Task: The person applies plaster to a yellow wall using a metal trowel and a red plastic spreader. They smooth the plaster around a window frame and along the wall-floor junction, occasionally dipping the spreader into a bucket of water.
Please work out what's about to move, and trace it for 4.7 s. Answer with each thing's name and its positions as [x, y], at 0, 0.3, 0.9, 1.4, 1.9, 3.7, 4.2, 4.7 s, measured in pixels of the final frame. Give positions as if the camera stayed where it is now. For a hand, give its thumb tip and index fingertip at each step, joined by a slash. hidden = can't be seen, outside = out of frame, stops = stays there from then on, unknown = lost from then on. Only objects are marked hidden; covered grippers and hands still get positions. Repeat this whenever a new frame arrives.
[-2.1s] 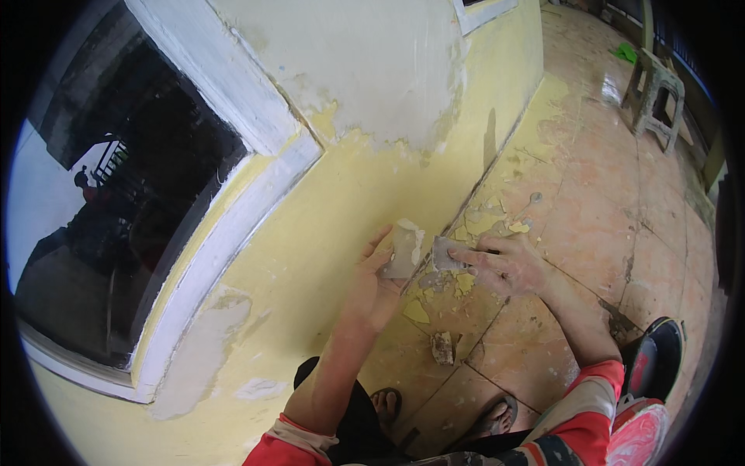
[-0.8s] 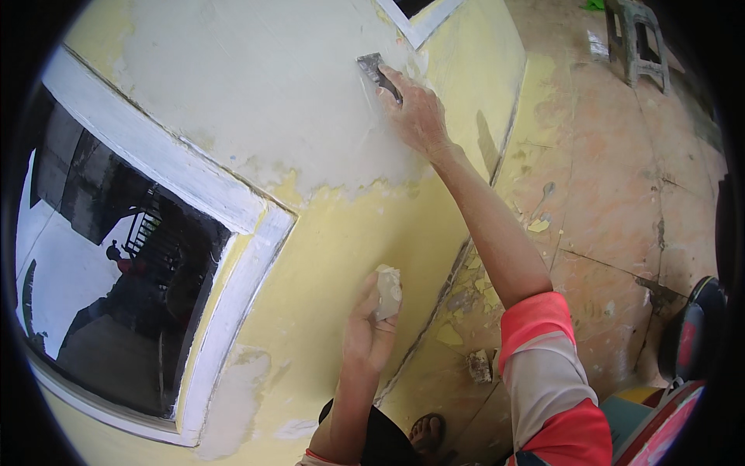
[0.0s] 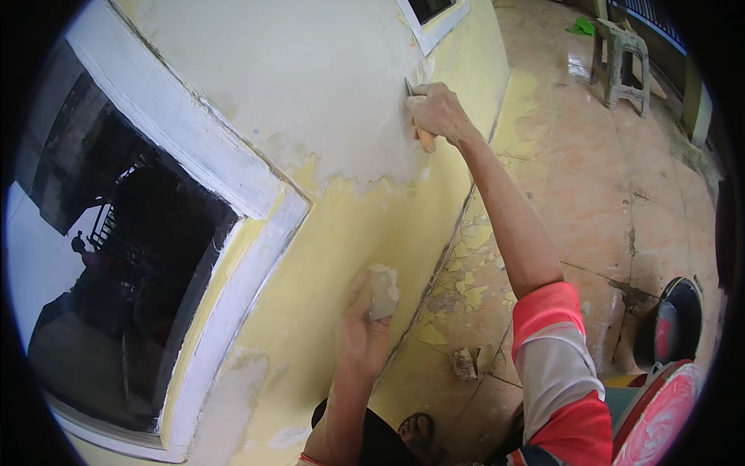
metal putty knife with orange handle: [418, 114] [411, 196] [419, 194] [407, 206] [450, 195] [447, 256] [448, 281] [479, 322]
small gray scraper plate: [382, 292] [366, 295] [362, 294] [368, 291] [370, 292] [400, 278] [423, 269] [421, 311]
left hand: [368, 292]/[368, 271] [356, 296]/[355, 273] [353, 292]/[351, 270] [358, 291]/[356, 269] [360, 290]/[359, 269] [382, 278]/[387, 257] [397, 265]/[407, 250] [413, 304]/[413, 296]
right hand: [417, 104]/[409, 102] [402, 180]/[399, 166] [410, 182]/[402, 171] [401, 207]/[394, 194] [445, 179]/[425, 174] [450, 273]/[437, 245] [456, 296]/[449, 268] [481, 329]/[481, 327]

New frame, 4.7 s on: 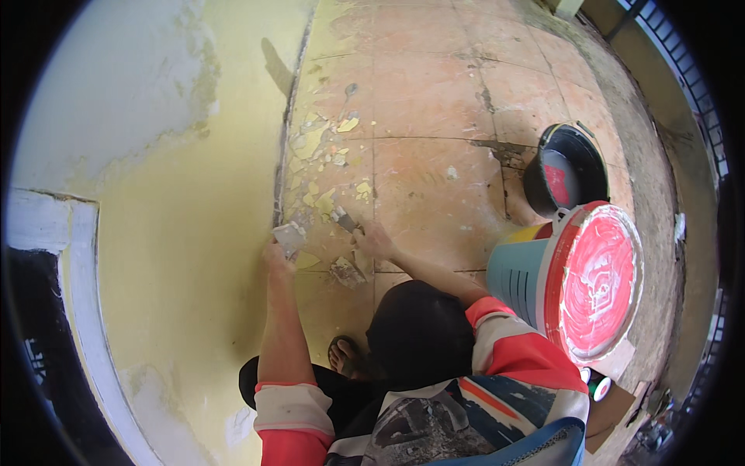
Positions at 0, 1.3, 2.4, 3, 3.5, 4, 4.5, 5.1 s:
metal putty knife with orange handle: [352, 226] [283, 187] [269, 156] [242, 165] [244, 179] [237, 193] [199, 226] [188, 249]
small gray scraper plate: [289, 239] hidden [302, 251] stops
red plastic spreader: [556, 183] hidden [447, 52] [304, 157] [312, 184] [330, 170] [256, 94] [181, 119]
left hand: [280, 236]/[279, 228] [302, 209]/[308, 202] [308, 166]/[306, 157] [273, 171]/[276, 171] [276, 189]/[279, 188] [264, 196]/[269, 196] [227, 216]/[228, 209] [210, 238]/[210, 226]
right hand: [356, 232]/[357, 230] [569, 180]/[579, 181] [487, 57]/[487, 51] [335, 154]/[321, 138] [333, 174]/[318, 152] [346, 166]/[337, 157] [279, 100]/[273, 89] [219, 123]/[204, 98]

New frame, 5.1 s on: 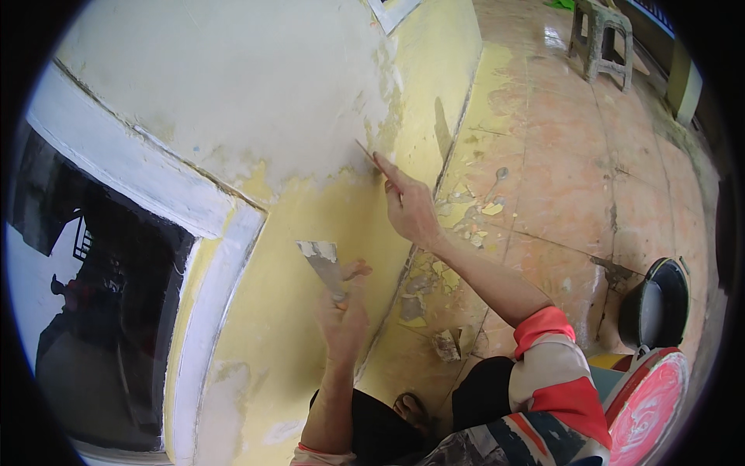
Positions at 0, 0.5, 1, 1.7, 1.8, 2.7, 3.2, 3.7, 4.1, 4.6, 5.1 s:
metal putty knife with orange handle: [331, 277] [309, 296] [308, 299] [296, 314] [311, 308] [295, 323] [301, 332] [292, 346] [296, 334] [298, 363] [285, 365]
red plastic spreader: [372, 158] [354, 148] [425, 102] [350, 208] [408, 103] [370, 128] [419, 75] [353, 200] [417, 51] [389, 108] [313, 216]
left hand: [359, 278]/[361, 265] [344, 292]/[350, 280] [342, 294]/[346, 280] [332, 302]/[336, 286] [346, 300]/[350, 285] [336, 307]/[338, 290] [344, 312]/[344, 291] [339, 318]/[337, 295] [339, 316]/[340, 295] [341, 334]/[338, 312] [327, 342]/[326, 318]
right hand: [396, 171]/[387, 140] [367, 176]/[356, 136] [433, 98]/[427, 93] [374, 210]/[354, 180] [414, 122]/[400, 98] [389, 151]/[370, 118] [423, 92]/[408, 74] [374, 214]/[352, 189] [423, 61]/[411, 43] [399, 115]/[384, 94] [340, 227]/[307, 193]

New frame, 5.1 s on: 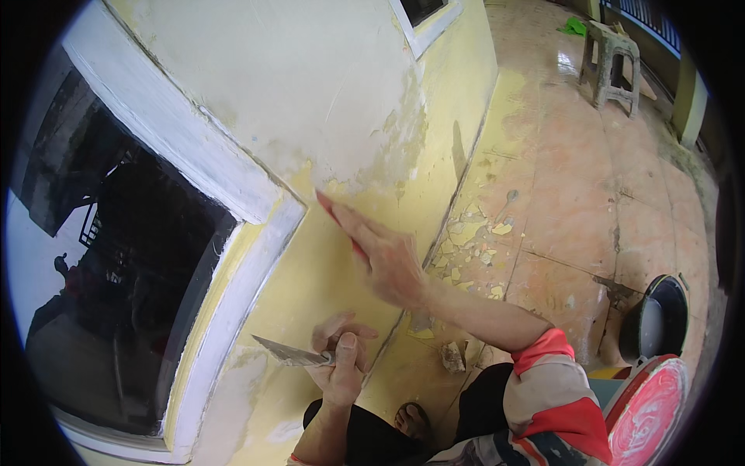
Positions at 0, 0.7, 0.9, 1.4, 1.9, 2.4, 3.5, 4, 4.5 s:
metal putty knife with orange handle: [303, 356] [300, 354] [311, 358] [301, 357] [297, 363] [308, 360] [293, 373] [297, 362] [296, 346]
red plastic spreader: [339, 219] [354, 229] [427, 110] [399, 191] [356, 180] [429, 83] [328, 154] [432, 158] [442, 64]
left hand: [345, 335]/[345, 314] [341, 335]/[340, 313] [349, 334]/[348, 312] [340, 337]/[338, 316] [337, 342]/[339, 321] [343, 338]/[343, 318] [331, 349]/[330, 328] [335, 341]/[336, 321] [324, 329]/[325, 313]
right hand: [362, 231]/[336, 197] [387, 231]/[358, 206] [428, 130]/[415, 98] [413, 206]/[401, 176] [369, 207]/[358, 167] [433, 84]/[420, 72] [355, 180]/[331, 139] [442, 154]/[432, 139] [436, 82]/[429, 57]

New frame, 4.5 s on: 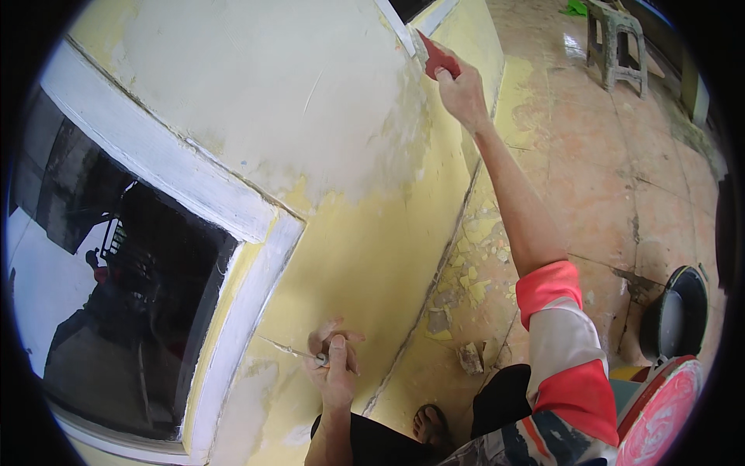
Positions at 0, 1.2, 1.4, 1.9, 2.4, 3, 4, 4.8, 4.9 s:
metal putty knife with orange handle: [305, 355] [278, 302] [280, 286] [260, 290] [244, 291] [249, 287] [251, 283] [240, 285] [233, 288]
red plastic spreader: [436, 59] [383, 193] [427, 92] [379, 196] [434, 85] [347, 213] [307, 174] [330, 245] [359, 209]
left hand: [331, 338]/[333, 322] [282, 281]/[272, 237] [282, 275]/[269, 231] [277, 278]/[257, 234] [267, 284]/[248, 235] [266, 284]/[242, 234] [265, 283]/[245, 245] [267, 286]/[243, 234] [259, 288]/[236, 237]
right hand: [432, 78]/[422, 53] [413, 203]/[385, 173] [438, 100]/[420, 81] [395, 214]/[372, 188] [435, 90]/[426, 72] [368, 222]/[336, 194] [344, 185]/[305, 161] [356, 247]/[332, 219] [375, 229]/[352, 205]

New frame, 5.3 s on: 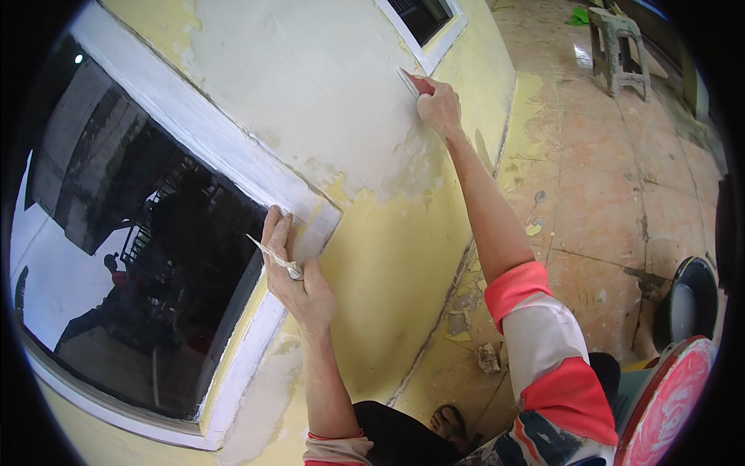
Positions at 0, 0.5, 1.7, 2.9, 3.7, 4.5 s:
metal putty knife with orange handle: [283, 262] [294, 256] [85, 82] hidden hidden hidden
red plastic spreader: [418, 86] [453, 196] [324, 2] outside [220, 78] outside
left hand: [305, 265]/[288, 216] [311, 251]/[288, 215] [115, 61]/[112, 59] unknown
right hand: [430, 97]/[417, 76] [460, 203]/[455, 185] [334, 8]/outside [351, 1]/outside [228, 101]/[224, 67] outside

